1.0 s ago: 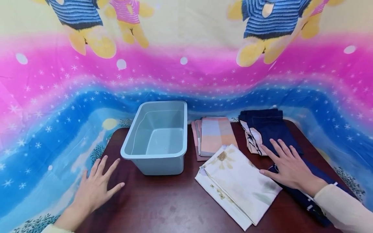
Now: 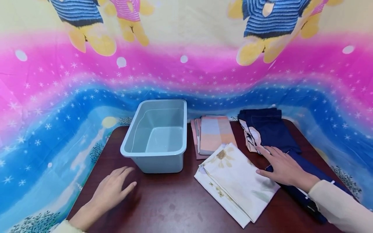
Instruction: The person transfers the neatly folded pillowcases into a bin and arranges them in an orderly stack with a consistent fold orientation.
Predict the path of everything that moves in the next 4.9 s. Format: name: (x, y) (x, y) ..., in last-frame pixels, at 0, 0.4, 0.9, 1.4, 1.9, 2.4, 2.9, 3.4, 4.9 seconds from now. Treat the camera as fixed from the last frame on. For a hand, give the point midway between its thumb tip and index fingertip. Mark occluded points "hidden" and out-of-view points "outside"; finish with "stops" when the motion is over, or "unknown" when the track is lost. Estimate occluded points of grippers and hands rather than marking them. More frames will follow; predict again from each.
left hand: (136, 177) (144, 179) (154, 182) (167, 181) (182, 182) (194, 183) (204, 188) (207, 188) (217, 181)
right hand: (258, 159) (259, 160) (257, 158) (256, 159) (256, 161) (255, 161) (255, 162) (254, 163) (250, 169)

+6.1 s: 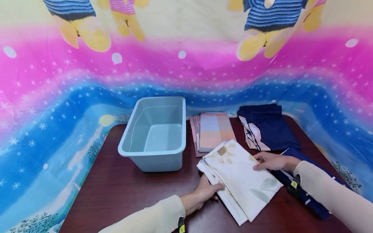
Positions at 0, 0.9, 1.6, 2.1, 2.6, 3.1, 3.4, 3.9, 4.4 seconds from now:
white floral folded pillowcase: (240, 181) (241, 175) (240, 168) (239, 163) (233, 156) (228, 150) (224, 147) (215, 141) (205, 137)
left hand: (224, 181) (220, 171) (217, 161) (216, 153) (211, 144) (203, 136) (198, 133) (190, 127) (181, 123)
right hand: (253, 169) (257, 166) (259, 155) (259, 150) (257, 144) (250, 140) (247, 137) (240, 134) (230, 130)

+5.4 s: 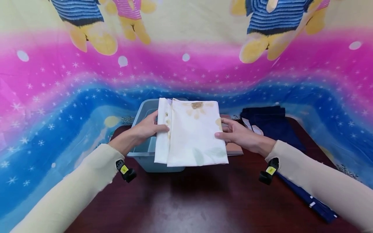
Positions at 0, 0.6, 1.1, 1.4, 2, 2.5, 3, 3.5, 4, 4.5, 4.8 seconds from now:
white floral folded pillowcase: (191, 132) (183, 129) (174, 126) (171, 124) (164, 120) (160, 121) (160, 120) (160, 122) (160, 126) stops
left hand: (170, 119) (163, 116) (156, 113) (153, 112) (146, 108) (142, 109) (143, 108) (143, 110) (144, 115) (146, 117) (147, 118)
right hand: (216, 126) (208, 124) (201, 120) (196, 119) (189, 117) (183, 118) (183, 116) (182, 117) (180, 121) (179, 124) (179, 124)

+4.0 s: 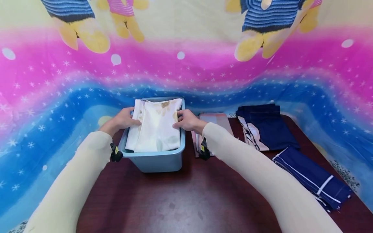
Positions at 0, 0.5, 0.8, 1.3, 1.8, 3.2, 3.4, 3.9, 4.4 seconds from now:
white floral folded pillowcase: (154, 126) (154, 126) (156, 126) (157, 132) (163, 138) stops
left hand: (139, 115) (141, 117) (141, 118) (143, 120) (143, 119) (155, 115) (162, 118) (172, 125) (180, 131)
right hand: (175, 120) (174, 123) (175, 123) (174, 122) (173, 121) (188, 120) (193, 122) (202, 123) (207, 127)

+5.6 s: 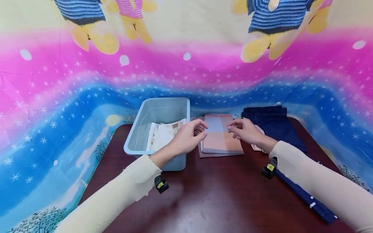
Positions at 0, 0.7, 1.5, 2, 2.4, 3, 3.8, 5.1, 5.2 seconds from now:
left hand: (210, 131) (219, 141) (220, 147) (218, 149) (214, 147) (207, 144) (206, 146) (211, 149) (211, 149)
right hand: (230, 127) (236, 128) (238, 132) (239, 133) (240, 135) (238, 136) (239, 137) (238, 146) (238, 147)

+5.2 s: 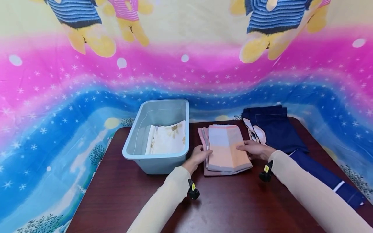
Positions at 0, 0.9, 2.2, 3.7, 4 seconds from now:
pink plaid folded pillowcase: (225, 149) (226, 152) (230, 153) (234, 150) (236, 150)
right hand: (239, 148) (241, 148) (245, 148) (252, 144) (254, 143)

